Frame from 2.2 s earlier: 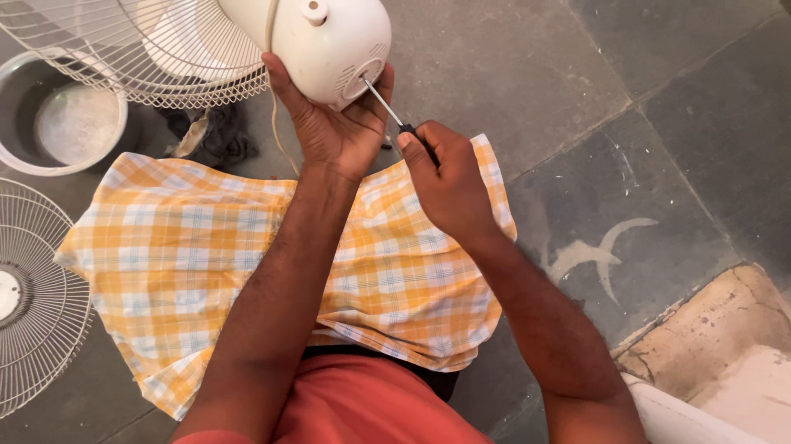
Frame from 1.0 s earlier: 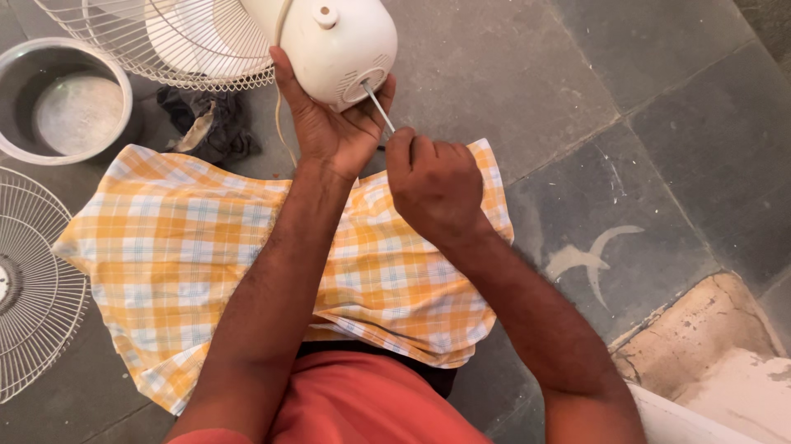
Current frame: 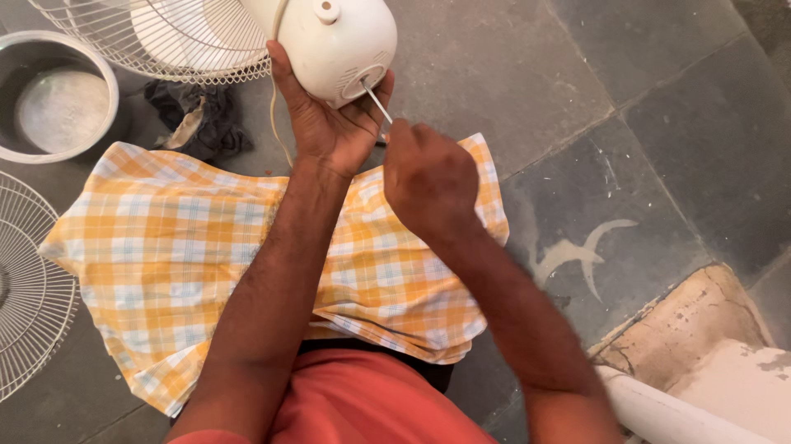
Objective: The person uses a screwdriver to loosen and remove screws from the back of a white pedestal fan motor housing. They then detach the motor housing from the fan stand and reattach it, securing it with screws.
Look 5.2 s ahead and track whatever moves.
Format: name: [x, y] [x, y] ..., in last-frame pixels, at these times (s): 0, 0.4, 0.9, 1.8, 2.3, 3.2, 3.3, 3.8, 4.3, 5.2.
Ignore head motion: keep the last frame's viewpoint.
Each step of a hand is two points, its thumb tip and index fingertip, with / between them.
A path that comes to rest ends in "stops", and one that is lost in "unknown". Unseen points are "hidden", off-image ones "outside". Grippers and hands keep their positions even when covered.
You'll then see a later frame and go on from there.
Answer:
white pedestal fan: [315, 35] [316, 37] [312, 39] [309, 40] [307, 39] [309, 46] [307, 46] [305, 46] [309, 45] [301, 48]
black-handled screwdriver: [388, 117] [391, 127] [382, 114] [393, 126] [390, 132] [381, 132] [389, 143] [364, 102] [388, 141] [377, 136]
left hand: [268, 56]/[339, 29] [267, 59]/[340, 31] [263, 60]/[336, 30] [259, 62]/[338, 32] [254, 62]/[331, 30] [249, 60]/[336, 35] [249, 63]/[340, 35] [246, 65]/[336, 32] [254, 68]/[337, 36] [247, 70]/[333, 34]
right hand: [393, 139]/[397, 131] [390, 138]/[391, 135] [398, 131]/[393, 120] [377, 125]/[376, 112] [383, 140]/[376, 119] [384, 131]/[373, 110] [389, 137]/[368, 121] [384, 132]/[375, 106] [385, 136]/[376, 130] [380, 140]/[366, 121]

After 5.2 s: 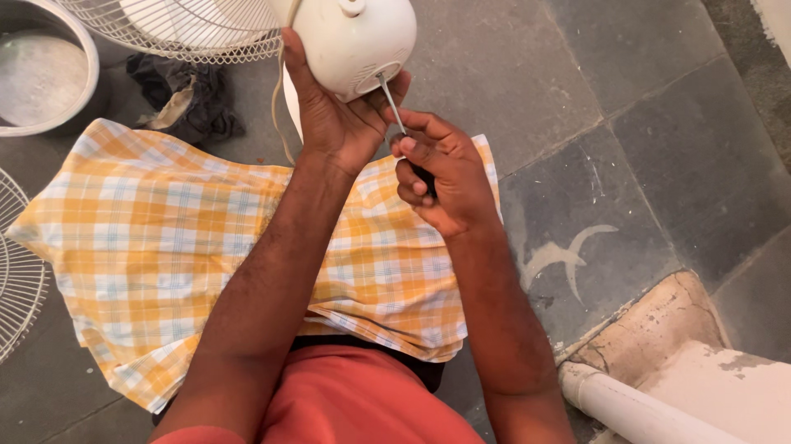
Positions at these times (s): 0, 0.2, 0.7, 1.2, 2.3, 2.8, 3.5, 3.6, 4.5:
black-handled screwdriver: [405, 133] [409, 129] [410, 124] [406, 123] [410, 119] [409, 129] [411, 124] [412, 123] [423, 137]
left hand: [282, 47]/[364, 22] [282, 43]/[370, 24] [282, 42]/[364, 20] [286, 45]/[370, 26] [276, 45]/[369, 24] [287, 48]/[368, 29] [293, 61]/[372, 48] [325, 82]/[366, 75] [405, 100]/[403, 106]
right hand: [409, 138]/[394, 117] [408, 129]/[395, 112] [403, 137]/[401, 105] [407, 126]/[396, 126] [415, 140]/[405, 96] [410, 141]/[401, 107] [402, 133]/[397, 99] [402, 132]/[399, 105] [444, 172]/[429, 188]

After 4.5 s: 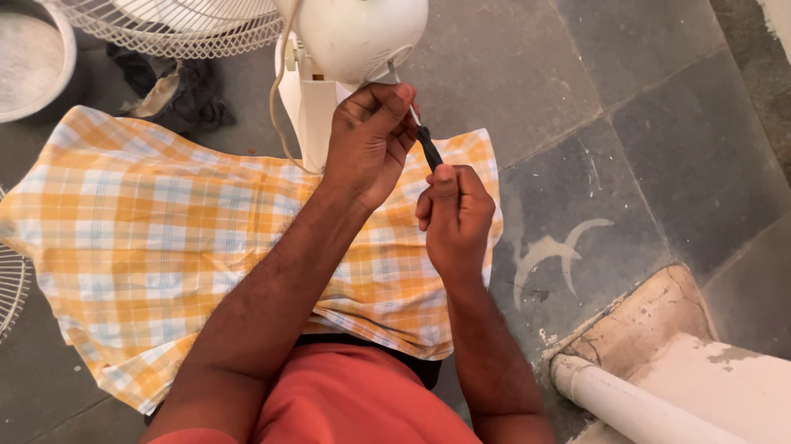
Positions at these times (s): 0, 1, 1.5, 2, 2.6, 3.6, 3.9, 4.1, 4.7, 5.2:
white pedestal fan: [344, 27] [344, 27] [344, 27] [344, 27] [344, 27] [342, 18] [342, 18] [344, 21] [345, 15] outside
black-handled screwdriver: [423, 133] [431, 128] [433, 128] [433, 126] [427, 131] [297, 87] stops
left hand: [405, 93]/[402, 99] [410, 99]/[415, 92] [410, 98]/[411, 92] [406, 93]/[414, 83] [403, 95]/[419, 85] [341, 77]/[323, 69] [352, 79]/[323, 66] [352, 76]/[321, 60] [360, 80]/[325, 59] [360, 80]/[325, 59]
right hand: [444, 170]/[428, 187] [445, 162]/[452, 156] [453, 162]/[448, 153] [437, 158]/[446, 146] [427, 157]/[434, 146] [394, 70]/[387, 87] [386, 74]/[391, 76] [387, 82]/[397, 79] [396, 76]/[393, 86] [399, 76]/[396, 87]

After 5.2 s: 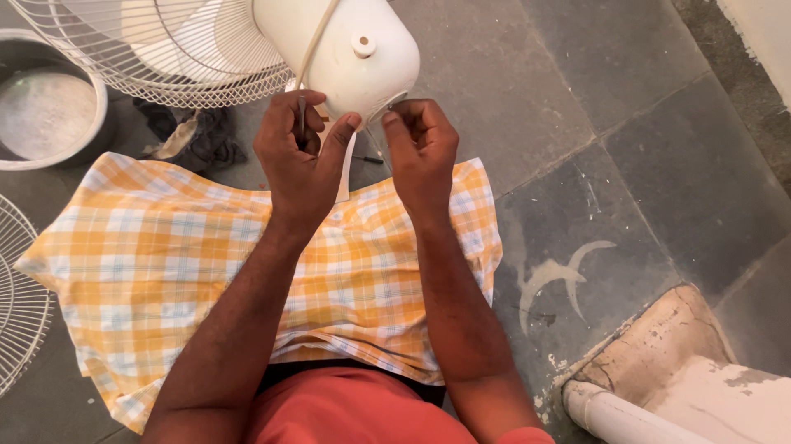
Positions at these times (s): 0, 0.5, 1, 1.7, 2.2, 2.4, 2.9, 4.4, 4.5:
white pedestal fan: [334, 47] [329, 44] [327, 45] [331, 48] [331, 48] [331, 48] [331, 48] [310, 73] [307, 73]
black-handled screwdriver: [302, 126] [302, 123] [308, 116] [308, 177] [307, 216] [282, 217] [167, 238] [436, 147] [435, 147]
small metal screw: [389, 107] [387, 111] [393, 115] [401, 121] [337, 200] [297, 205] hidden hidden hidden
left hand: [355, 118]/[324, 102] [355, 119]/[323, 103] [370, 151]/[335, 80] [359, 150]/[291, 105] [328, 205]/[335, 198] [285, 210]/[297, 204] [149, 227]/[159, 226] [367, 187]/[306, 143] [369, 176]/[316, 136]
right hand: [391, 111]/[389, 121] [386, 114]/[391, 116] [394, 109]/[390, 125] [400, 134]/[407, 134] [346, 205]/[346, 199] [302, 213]/[302, 205] [167, 231]/[164, 211] [441, 149]/[443, 147] [440, 150]/[442, 146]

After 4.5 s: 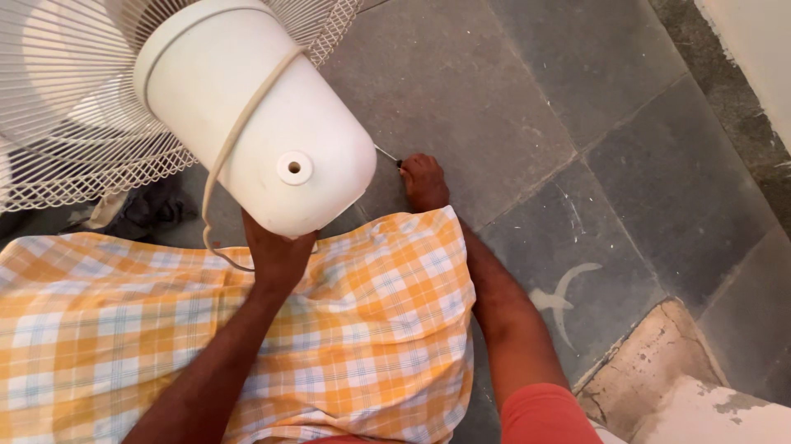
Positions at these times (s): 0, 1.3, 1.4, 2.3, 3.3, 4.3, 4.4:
white pedestal fan: [235, 111] [247, 113] [246, 112] [255, 114] [255, 114] [289, 26] [290, 26]
beige power cord: [224, 154] [240, 187] [148, 210] [90, 110] [155, 138] stops
left hand: [319, 218]/[253, 181] [255, 245]/[174, 207] [203, 236]/[95, 200] outside [205, 170]/[161, 140] [330, 149]/[288, 103] [332, 148]/[291, 106]
right hand: [401, 170]/[403, 165] [272, 213]/[358, 132] [277, 213]/[360, 138] [352, 97]/[342, 39] [298, 279]/[406, 212] [347, 31]/outside [348, 37]/outside

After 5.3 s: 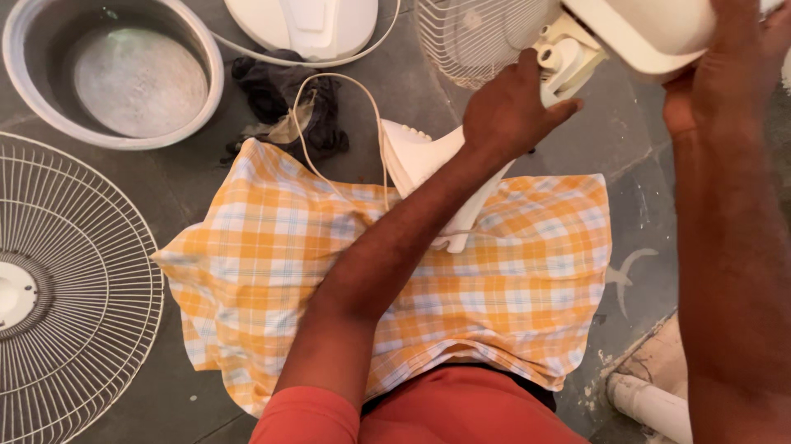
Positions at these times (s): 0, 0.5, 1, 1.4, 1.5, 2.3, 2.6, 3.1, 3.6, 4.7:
white pedestal fan: [587, 43] [581, 56] [609, 54] [588, 18] [599, 11] [623, 3] [591, 11] [622, 12] [616, 12] [617, 2]
left hand: [578, 107]/[532, 63] [576, 110]/[552, 14] [582, 114]/[532, 10] [540, 122]/[529, 13] [543, 122]/[538, 12] [542, 115]/[533, 9] [544, 122]/[538, 14] [538, 121]/[538, 15] [537, 128]/[542, 18] [535, 129]/[534, 18]
right hand: outside [708, 22]/outside [665, 70]/outside [691, 109]/outside [629, 103]/outside [607, 80]/[765, 17] [663, 102]/[785, 18] [732, 25]/[720, 8] [710, 4]/[706, 17] outside/[717, 16]

